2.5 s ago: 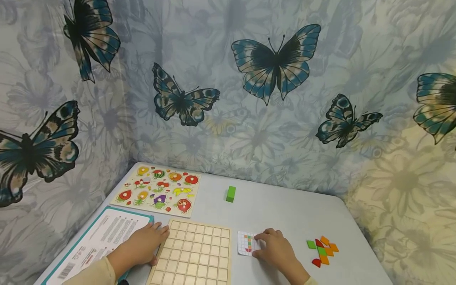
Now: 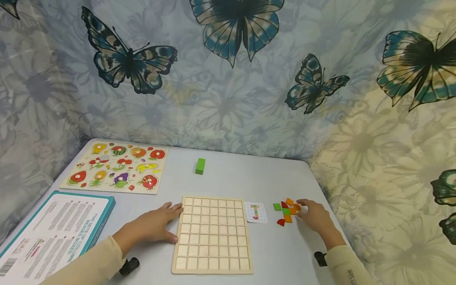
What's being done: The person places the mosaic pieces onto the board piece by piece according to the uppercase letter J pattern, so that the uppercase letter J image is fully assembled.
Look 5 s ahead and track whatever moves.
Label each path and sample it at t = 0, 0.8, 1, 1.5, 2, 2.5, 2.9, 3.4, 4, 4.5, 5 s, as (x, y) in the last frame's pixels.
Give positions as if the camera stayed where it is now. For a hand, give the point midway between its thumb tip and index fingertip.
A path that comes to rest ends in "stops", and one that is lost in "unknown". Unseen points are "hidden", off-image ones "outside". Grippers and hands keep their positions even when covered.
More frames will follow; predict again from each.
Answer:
orange square tile: (296, 207) (296, 206) (296, 207) (297, 209) (298, 213) (262, 206) (209, 209) stops
orange square tile: (293, 211) (293, 211) (293, 211) (293, 211) (293, 211) (293, 211) (293, 211) (293, 211) (293, 212) (292, 212) (283, 207)
right hand: (303, 209) (305, 215) (305, 214) (305, 213) (308, 216) (270, 209) (217, 211) (214, 212) (287, 209) (301, 215) (291, 211)

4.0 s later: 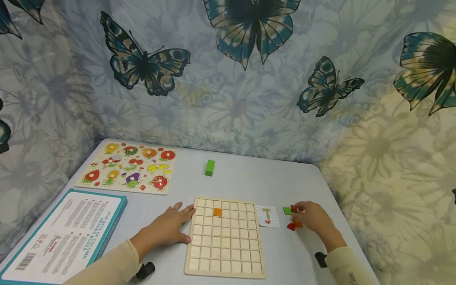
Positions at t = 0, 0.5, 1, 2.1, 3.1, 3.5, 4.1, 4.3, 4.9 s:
orange square tile: (303, 216) (303, 217) (293, 211) (234, 213) stops
green square tile: (287, 211) (287, 211) (287, 211) (287, 211) (287, 211) (286, 210) (262, 205) (239, 207) (227, 212)
right hand: (297, 214) (312, 220) (301, 216) (242, 215) (297, 214) (294, 213) (271, 208) (249, 210) (235, 213)

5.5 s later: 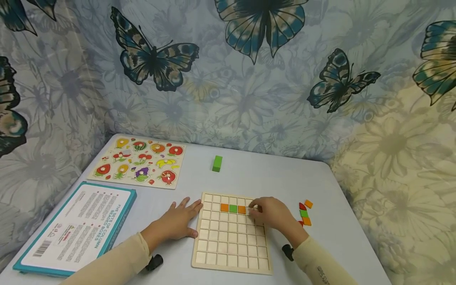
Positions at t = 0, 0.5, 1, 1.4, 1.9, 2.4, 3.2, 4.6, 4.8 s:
orange square tile: (307, 221) (307, 221) (306, 224) (305, 221) (242, 217) (236, 217) stops
right hand: (256, 211) (317, 223) (316, 228) (312, 224) (253, 220) (245, 219) (244, 221) (319, 208) (321, 210)

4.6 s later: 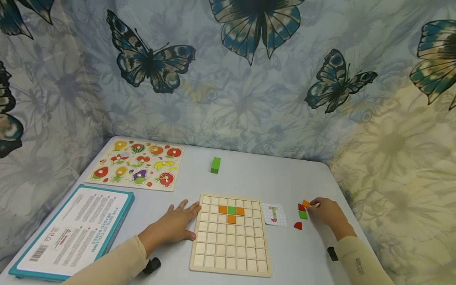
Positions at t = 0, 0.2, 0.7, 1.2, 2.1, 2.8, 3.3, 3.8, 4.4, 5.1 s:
orange square tile: (306, 204) (308, 206) (274, 208) (291, 211) hidden (316, 219) stops
green square tile: (303, 215) (303, 215) hidden hidden (303, 215) (270, 215) (232, 228) stops
right hand: (318, 208) (319, 210) (285, 213) (301, 216) (314, 220) (279, 219) (242, 231) (241, 231) (324, 222) (323, 225)

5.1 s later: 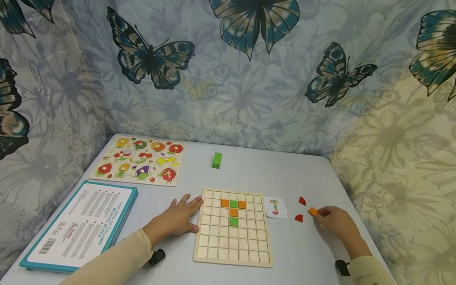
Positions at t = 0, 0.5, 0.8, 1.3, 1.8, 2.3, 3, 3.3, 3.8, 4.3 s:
orange square tile: (313, 211) (251, 223) (233, 230) stops
right hand: (323, 217) (262, 225) (245, 232) (240, 233) (241, 232) (304, 217) (303, 221) (305, 220) (304, 224) (304, 224)

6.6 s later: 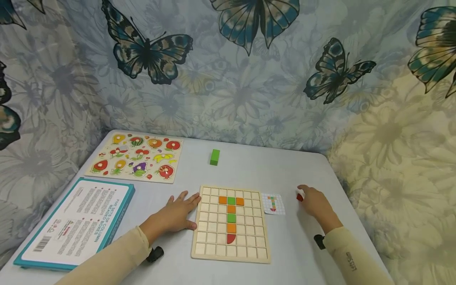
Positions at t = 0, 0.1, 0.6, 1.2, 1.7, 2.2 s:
red quarter-circle tile: (300, 197) (299, 197) (295, 202) (297, 205) (236, 227) (223, 237)
right hand: (305, 195) (306, 195) (307, 210) (308, 211) (248, 229) (231, 242)

